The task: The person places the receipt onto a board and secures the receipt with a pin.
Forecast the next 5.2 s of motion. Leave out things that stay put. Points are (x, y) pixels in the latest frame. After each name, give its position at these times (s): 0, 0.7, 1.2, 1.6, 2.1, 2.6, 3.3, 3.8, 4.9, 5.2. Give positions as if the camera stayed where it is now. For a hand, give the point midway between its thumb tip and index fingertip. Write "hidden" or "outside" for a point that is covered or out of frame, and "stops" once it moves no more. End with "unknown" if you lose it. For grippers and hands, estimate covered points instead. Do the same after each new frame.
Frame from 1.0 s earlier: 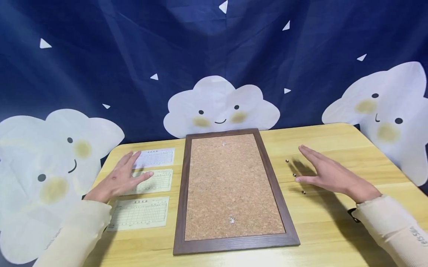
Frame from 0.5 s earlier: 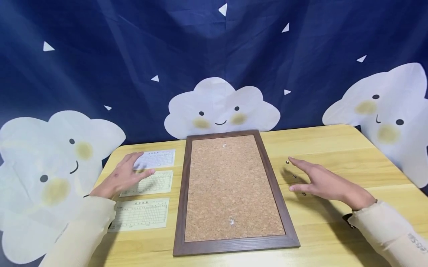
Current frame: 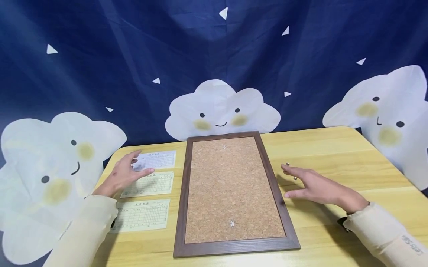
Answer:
white paper receipt: (154, 160) (154, 160) (154, 160) (154, 160) (154, 160) (154, 161) (154, 160) (154, 157) (165, 143) (169, 140)
left hand: (144, 160) (142, 160) (139, 160) (137, 160) (132, 165) (132, 166) (132, 167) (134, 163) (142, 150) (147, 148)
right hand: (282, 180) (276, 189) stops

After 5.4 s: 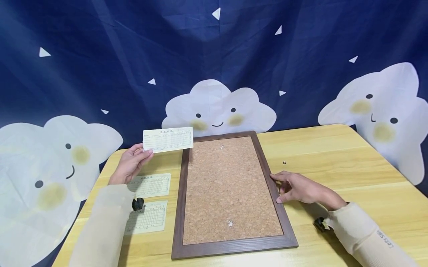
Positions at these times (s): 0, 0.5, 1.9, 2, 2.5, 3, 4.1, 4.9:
white paper receipt: (168, 139) (175, 139) (198, 137) (199, 137) (205, 136) (208, 136) (217, 142) (220, 148)
left hand: (147, 149) (156, 149) (178, 146) (180, 145) (186, 145) (191, 144) (200, 147) (203, 150)

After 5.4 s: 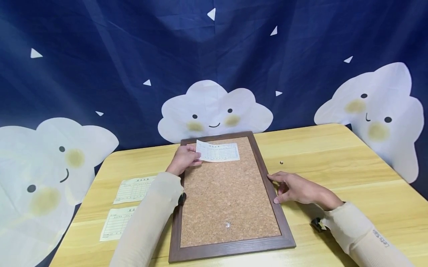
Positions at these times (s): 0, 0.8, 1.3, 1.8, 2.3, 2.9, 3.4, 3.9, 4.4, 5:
left hand: (198, 155) (195, 159) (198, 160) (199, 161) (200, 162) (198, 162) (200, 163) (199, 164) (196, 163) (197, 154)

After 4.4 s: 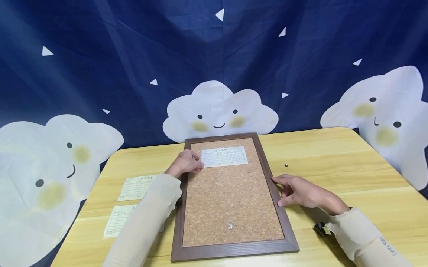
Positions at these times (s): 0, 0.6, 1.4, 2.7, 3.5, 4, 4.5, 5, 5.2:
left hand: (200, 163) (202, 154) (203, 156) stops
right hand: (274, 191) (274, 191) (274, 191) (274, 191) (277, 188) (285, 177) (292, 171) (294, 169) (294, 168)

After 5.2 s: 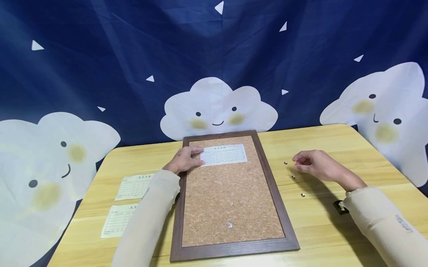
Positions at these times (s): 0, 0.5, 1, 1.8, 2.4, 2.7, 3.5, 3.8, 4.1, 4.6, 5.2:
small metal thumbtack: (286, 162) (286, 162) (286, 162) (286, 162) (286, 162) (285, 162) (284, 160) (281, 156) (278, 152) (272, 149) (269, 145)
right hand: (294, 166) (290, 163) (290, 159) (288, 164) (286, 165) (286, 166) (285, 161) (282, 159) (279, 156) (273, 150) (270, 146)

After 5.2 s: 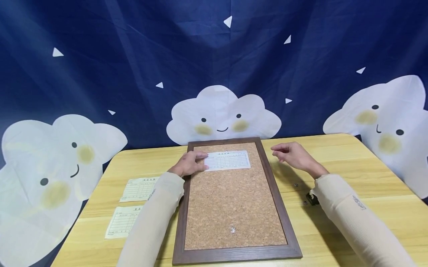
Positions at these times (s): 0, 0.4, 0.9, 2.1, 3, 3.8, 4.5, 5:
small metal thumbtack: (272, 151) (271, 152) (267, 149) (257, 143) (254, 138) (238, 142) (232, 144) (228, 145)
right hand: (273, 152) (273, 153) (267, 151) (257, 144) (254, 138) (237, 143) (232, 144) (229, 145)

